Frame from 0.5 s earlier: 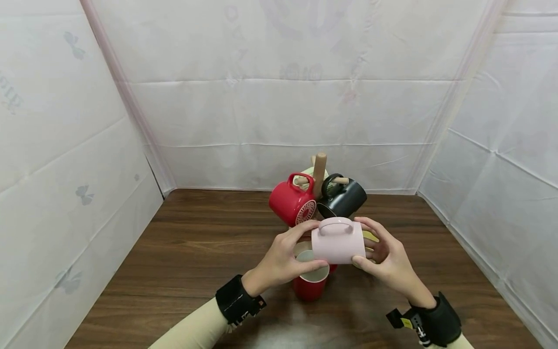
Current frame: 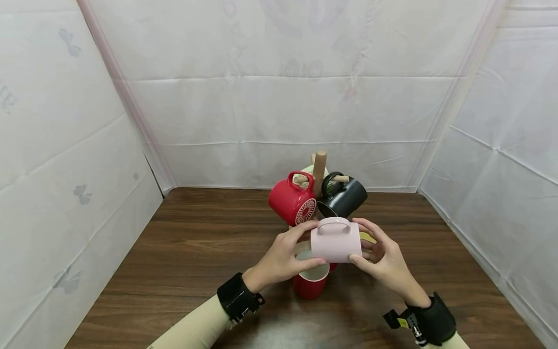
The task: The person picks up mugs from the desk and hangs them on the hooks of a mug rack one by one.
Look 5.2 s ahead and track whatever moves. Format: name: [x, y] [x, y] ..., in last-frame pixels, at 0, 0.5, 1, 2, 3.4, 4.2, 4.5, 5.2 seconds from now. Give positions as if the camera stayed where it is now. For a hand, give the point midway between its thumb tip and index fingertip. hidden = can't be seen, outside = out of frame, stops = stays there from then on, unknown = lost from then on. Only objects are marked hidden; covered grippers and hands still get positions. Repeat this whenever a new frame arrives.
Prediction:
pink mug: [336, 241] [334, 244] [332, 245] [327, 255] [328, 244] [327, 245] [324, 246] [322, 248]
left hand: [315, 245] [314, 247] [313, 248] [308, 258] [309, 246] [307, 244] [305, 247] [303, 248]
right hand: [347, 239] [345, 242] [342, 244] [337, 251] [338, 241] [336, 243] [333, 245] [331, 245]

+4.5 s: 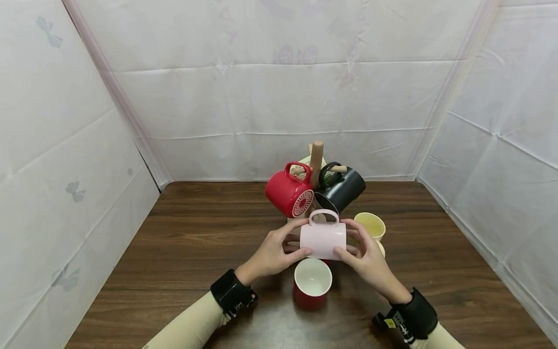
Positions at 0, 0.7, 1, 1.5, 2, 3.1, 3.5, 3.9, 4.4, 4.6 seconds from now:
pink mug: [323, 238] [320, 240] [319, 239] [318, 238] [316, 236] [313, 232] stops
left hand: [304, 239] [301, 240] [301, 240] [300, 239] [298, 237] [296, 230] [296, 230] [296, 230] [283, 224] [283, 223]
right hand: [332, 237] [329, 236] [328, 236] [326, 235] [323, 231] [319, 225] [319, 225] [321, 226] [336, 242] [338, 225]

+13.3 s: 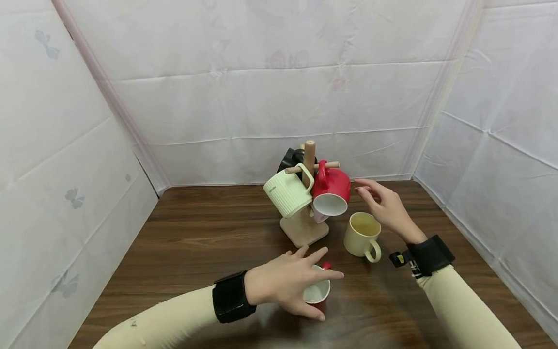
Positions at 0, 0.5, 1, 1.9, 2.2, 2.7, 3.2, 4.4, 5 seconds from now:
red mug with round handle: [316, 292] [317, 287] [317, 287] [314, 270] [316, 261] [319, 254] [321, 251] [318, 247] [314, 243]
left hand: [328, 297] [324, 299] [320, 295] [313, 266] [311, 255] [308, 250] [306, 249] [301, 243] [296, 242]
right hand: [351, 186] [357, 190] [359, 193] [368, 195] [369, 201] [346, 231] [332, 248] [327, 250] [322, 246]

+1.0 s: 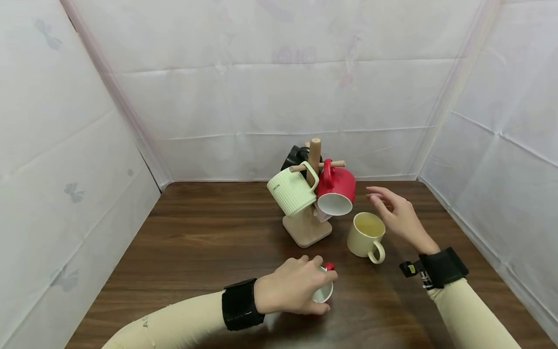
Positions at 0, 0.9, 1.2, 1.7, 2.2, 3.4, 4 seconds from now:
red mug with round handle: [320, 288] [317, 271] [319, 261] [323, 255] [324, 252] [322, 247] [318, 243]
left hand: [322, 297] [316, 267] [314, 255] [312, 251] [309, 250] [304, 243] [299, 242]
right hand: [364, 194] [374, 196] [375, 202] [350, 232] [335, 249] [331, 251] [325, 247]

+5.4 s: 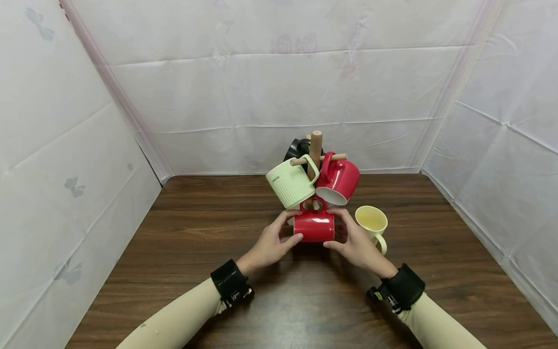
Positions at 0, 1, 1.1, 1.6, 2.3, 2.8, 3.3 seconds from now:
left hand: [295, 226] [294, 221] [294, 221] [291, 220] [283, 219] [265, 201] [260, 166]
right hand: [319, 229] [318, 225] [318, 225] [317, 225] [321, 227] [328, 229] [339, 192]

